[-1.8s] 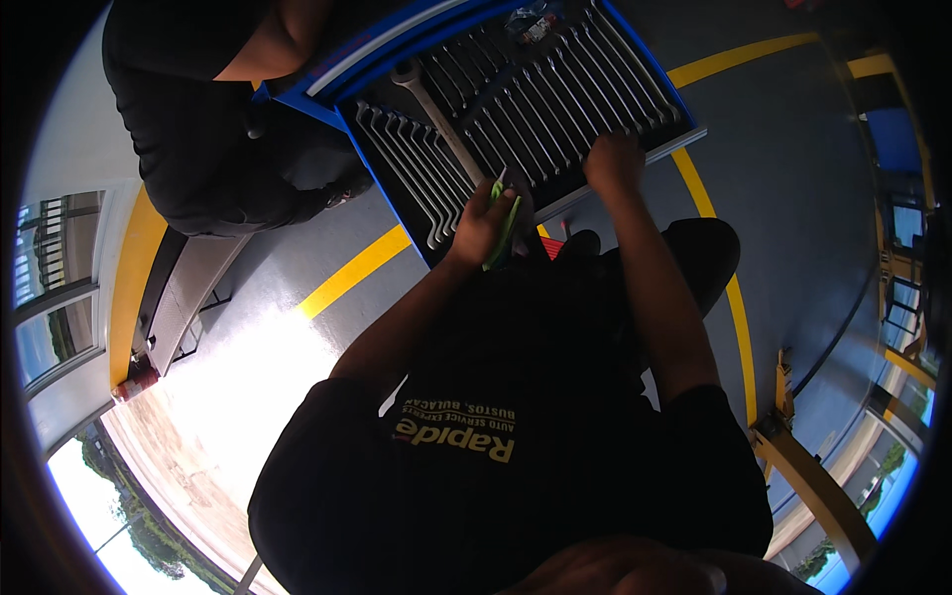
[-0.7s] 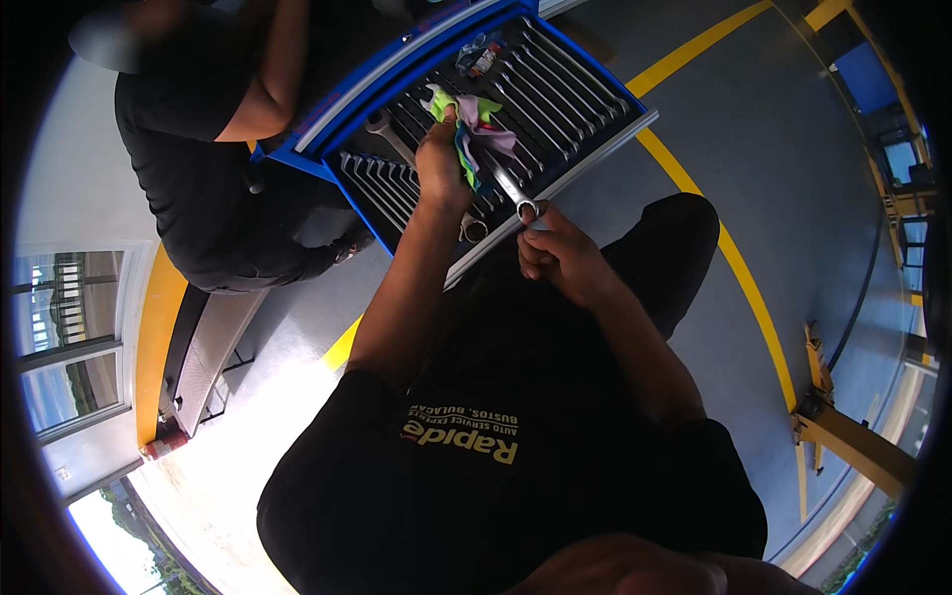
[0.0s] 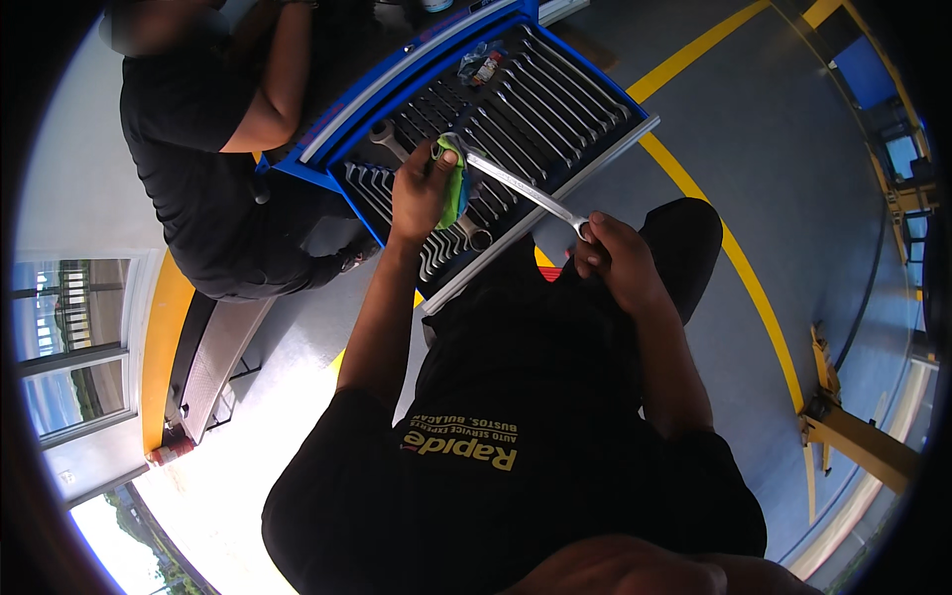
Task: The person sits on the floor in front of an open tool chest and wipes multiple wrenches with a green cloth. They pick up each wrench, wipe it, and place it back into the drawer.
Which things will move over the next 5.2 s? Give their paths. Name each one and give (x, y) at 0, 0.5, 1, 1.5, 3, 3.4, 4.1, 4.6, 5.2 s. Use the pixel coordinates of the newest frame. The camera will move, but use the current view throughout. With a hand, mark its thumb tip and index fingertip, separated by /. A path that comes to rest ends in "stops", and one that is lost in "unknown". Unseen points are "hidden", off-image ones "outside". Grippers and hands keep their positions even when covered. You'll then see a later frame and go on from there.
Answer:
green multicolored cloth: (452, 181) (423, 142) (467, 222) (453, 186) (576, 239) (540, 267) (466, 258) (473, 252) (476, 262)
silver combination wrench: (513, 183) (478, 179) (538, 215) (523, 192) (569, 156) (588, 200) (519, 124) (526, 123) (535, 132)
left hand: (453, 151)/(450, 163) (382, 125)/(412, 114) (463, 211)/(475, 187) (457, 178)/(455, 157) (582, 206)/(585, 207) (566, 232)/(558, 235) (463, 231)/(461, 235) (470, 227)/(468, 233) (473, 239)/(472, 241)
right hand: (597, 214)/(589, 243) (563, 224)/(557, 256) (629, 211)/(621, 237) (611, 211)/(606, 240) (579, 246)/(573, 230) (579, 194)/(570, 209) (514, 122)/(521, 123) (520, 118)/(530, 119) (528, 144)/(550, 143)

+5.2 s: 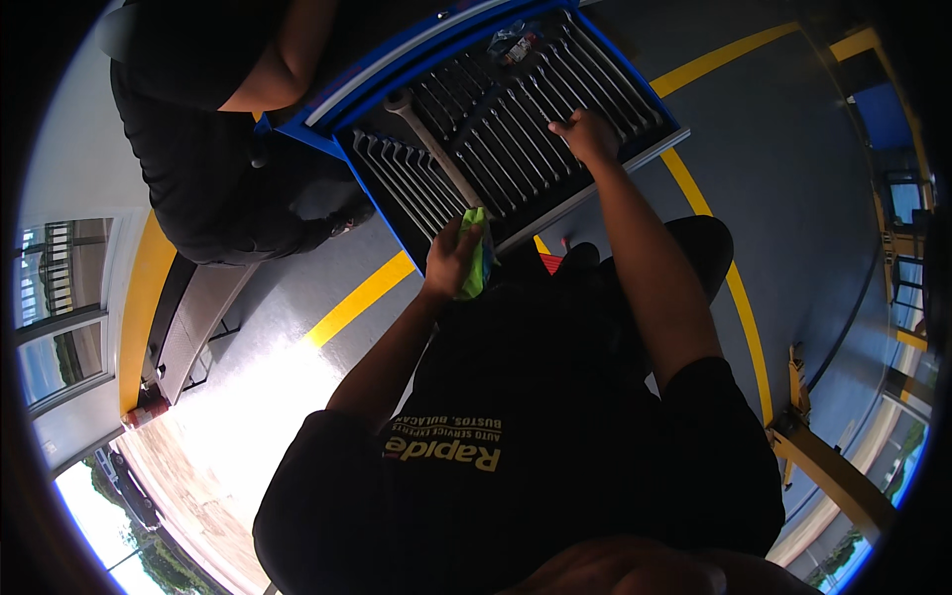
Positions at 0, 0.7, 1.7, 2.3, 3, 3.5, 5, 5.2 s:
green multicolored cloth: (476, 253) (480, 250) (587, 192) (653, 115) (516, 223) (551, 236) (534, 205) (497, 230)
silver combination wrench: (556, 101) (584, 109) (625, 155) (792, 219) (666, 269) (676, 266) (607, 250) (592, 277)
left hand: (475, 229)/(474, 228) (484, 225)/(479, 226) (566, 174)/(604, 182) (632, 53)/(666, 83) (518, 191)/(506, 187) (540, 192)/(553, 193) (514, 164)/(532, 163) (470, 199)/(491, 192)
right hand: (547, 127)/(570, 129) (590, 145)/(596, 141) (616, 174)/(604, 191) (692, 287)/(670, 284) (695, 267)/(677, 290) (681, 289)/(672, 291) (610, 294)/(616, 269) (592, 312)/(593, 291)

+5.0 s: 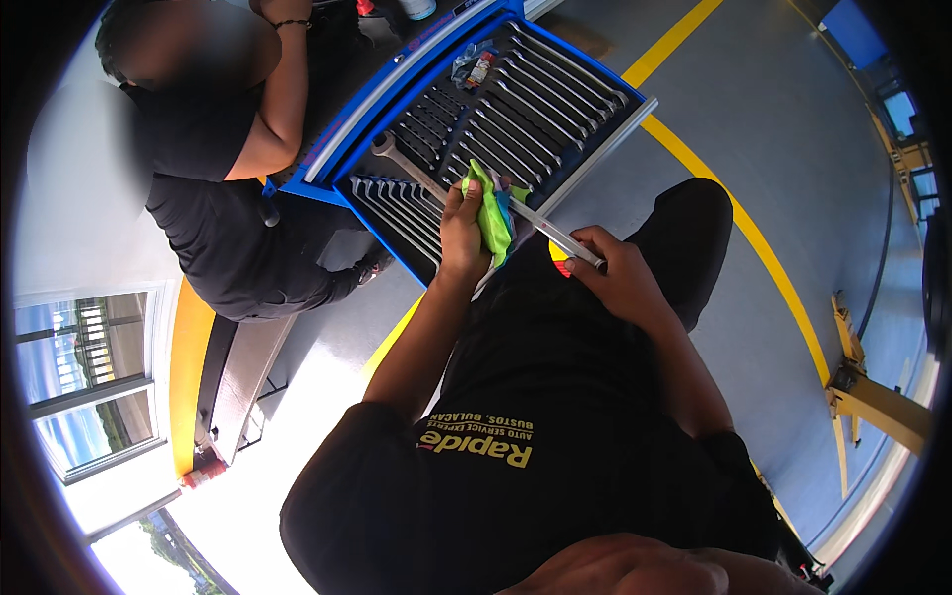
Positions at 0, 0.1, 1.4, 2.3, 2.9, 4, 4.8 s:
green multicolored cloth: (492, 211) (467, 240) (581, 229) (466, 236) (459, 228) (563, 143) (493, 115)
silver combination wrench: (541, 225) (526, 249) (712, 172) (520, 109) (527, 109) hidden hidden
silver combination wrench: (537, 112) (537, 112) (537, 112) (537, 112) (497, 75) (523, 71) (558, 125)
left hand: (465, 184)/(482, 178) (437, 220)/(454, 211) (576, 189)/(590, 204) (450, 211)/(467, 212) (437, 200)/(464, 197) (562, 122)/(571, 126) (493, 96)/(503, 94)
right hand: (569, 264)/(572, 243) (557, 284)/(556, 268) (732, 209)/(730, 206) (535, 123)/(537, 115) (561, 128)/(567, 125) (575, 183)/(574, 168) (614, 197)/(604, 206)

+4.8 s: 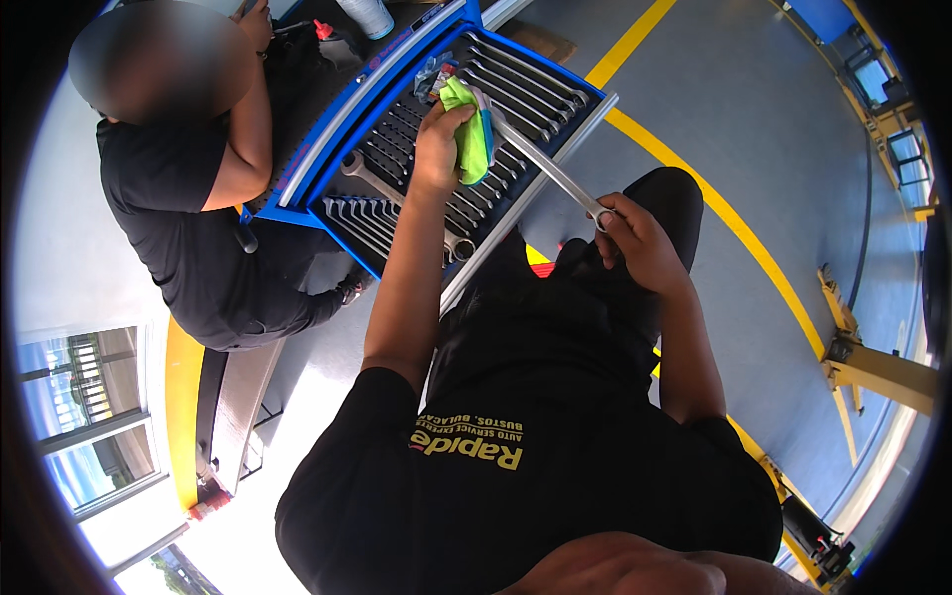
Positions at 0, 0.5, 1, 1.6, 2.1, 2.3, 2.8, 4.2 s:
green multicolored cloth: (472, 131) (493, 133) (474, 135) (452, 128) (549, 194) (573, 227) (486, 220) (472, 255)
silver combination wrench: (538, 159) (551, 160) (527, 178) (486, 167) (559, 155) (581, 202) (508, 151) (519, 101)
large silver combination wrench: hidden hidden hidden hidden (503, 100) (503, 100) (503, 100) (529, 90)
left hand: (470, 111)/(481, 108) (489, 108)/(492, 108) (430, 98)/(472, 88) (402, 101)/(459, 94) (554, 160)/(567, 170) (583, 187)/(586, 198) (490, 187)/(494, 206) (462, 242)/(472, 245)
right hand: (604, 215)/(593, 224) (616, 203)/(609, 228) (580, 210)/(575, 239) (547, 220)/(539, 248) (591, 195)/(566, 201) (590, 161)/(563, 171) (491, 165)/(492, 186) (549, 119)/(560, 114)

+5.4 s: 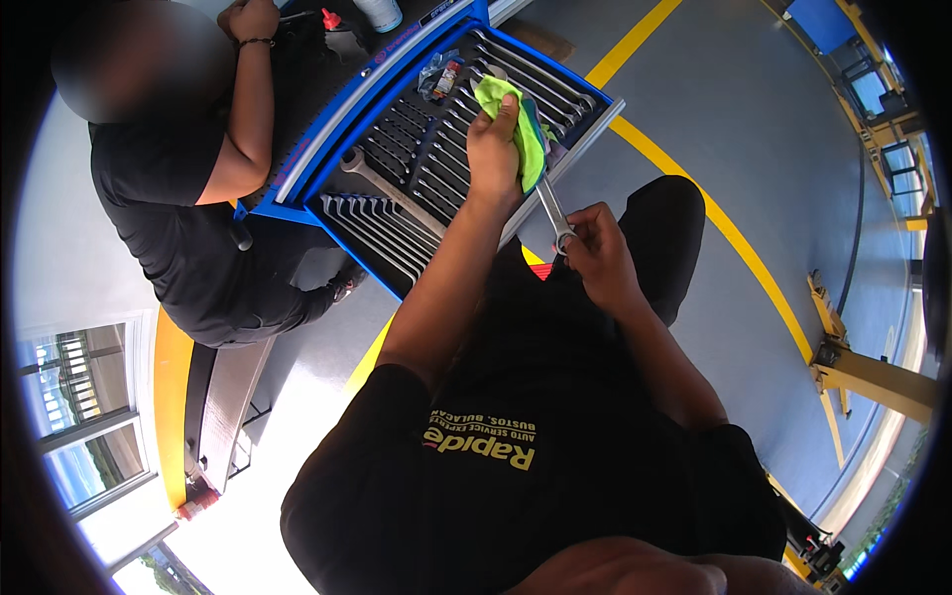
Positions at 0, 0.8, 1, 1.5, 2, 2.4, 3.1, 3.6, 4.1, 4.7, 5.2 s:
green multicolored cloth: (518, 131) (623, 177) (602, 88) (676, 142) (568, 147) (492, 77) (558, 134) (501, 125) (504, 117) (587, 216) (523, 170)
large silver combination wrench: (533, 164) (610, 122) (615, 150) (727, 189) (641, 173) (588, 148) (604, 184) (513, 150) (515, 134) (600, 169) (555, 122)
left hand: (510, 98)/(527, 109) (633, 144)/(636, 152) (590, 52)/(609, 61) (692, 102)/(683, 107) (581, 124)/(578, 103) (451, 41)/(481, 30) (558, 84)/(585, 98) (463, 97)/(496, 88) (489, 80)/(513, 89) (613, 178)/(611, 196) (529, 127)/(532, 161)
right hand: (566, 238)/(570, 224) (613, 221)/(617, 201) (627, 241)/(624, 227) (741, 251)/(728, 259) (674, 228)/(654, 223) (623, 206)/(601, 206) (640, 230)/(613, 251) (546, 197)/(535, 220) (548, 193)/(547, 212) (631, 167)/(618, 181) (555, 101)/(555, 103)

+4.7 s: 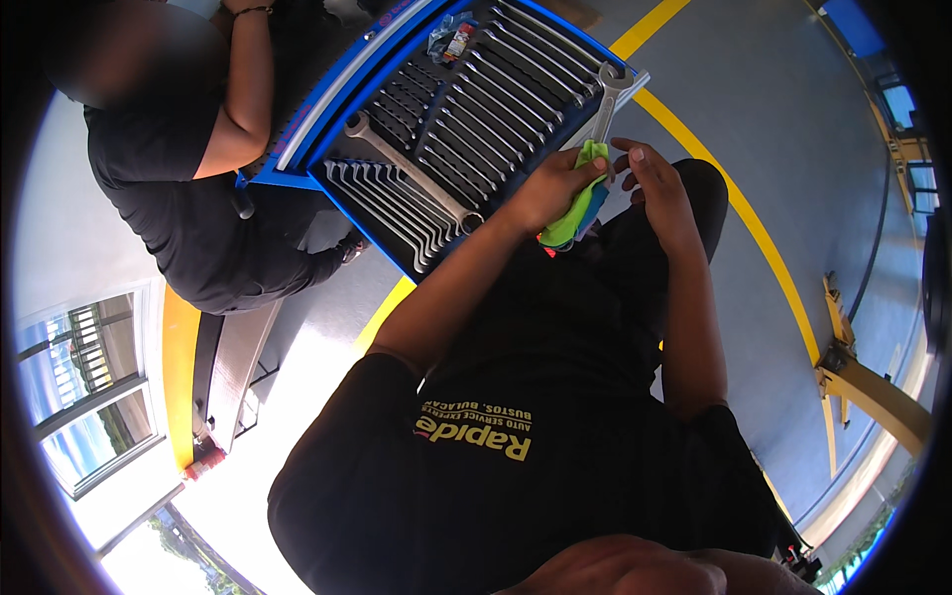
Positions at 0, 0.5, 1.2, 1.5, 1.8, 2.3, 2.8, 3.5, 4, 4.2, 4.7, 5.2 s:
green multicolored cloth: (579, 196) (521, 145) (544, 137) (530, 146) (523, 154) (482, 135) (534, 154) (500, 127) (507, 129) (504, 125) (499, 139) (507, 147)
large silver combination wrench: (593, 152) (556, 102) (552, 46) (582, 94) (574, 128) (524, 88) (560, 72) (523, 66) (530, 69) (529, 77) (492, 43) (495, 47)
left hand: (606, 162)/(605, 178) (529, 104)/(531, 137) (522, 89)/(535, 97) (501, 102)/(527, 117) (500, 119)/(523, 126) (463, 107)/(483, 107) (521, 106)/(536, 117) (480, 96)/(497, 101) (485, 99)/(502, 105) (487, 102)/(505, 100) (483, 111)/(494, 120) (488, 117)/(500, 125)
right hand: (626, 152)/(613, 164) (555, 80)/(556, 82) (537, 53)/(533, 53) (559, 101)/(556, 100) (543, 127)/(540, 122) (491, 95)/(488, 92) (536, 82)/(532, 80) (493, 76)/(492, 82) (504, 81)/(501, 87) (495, 80)/(492, 80) (496, 44)/(509, 50) (511, 55)/(525, 55)

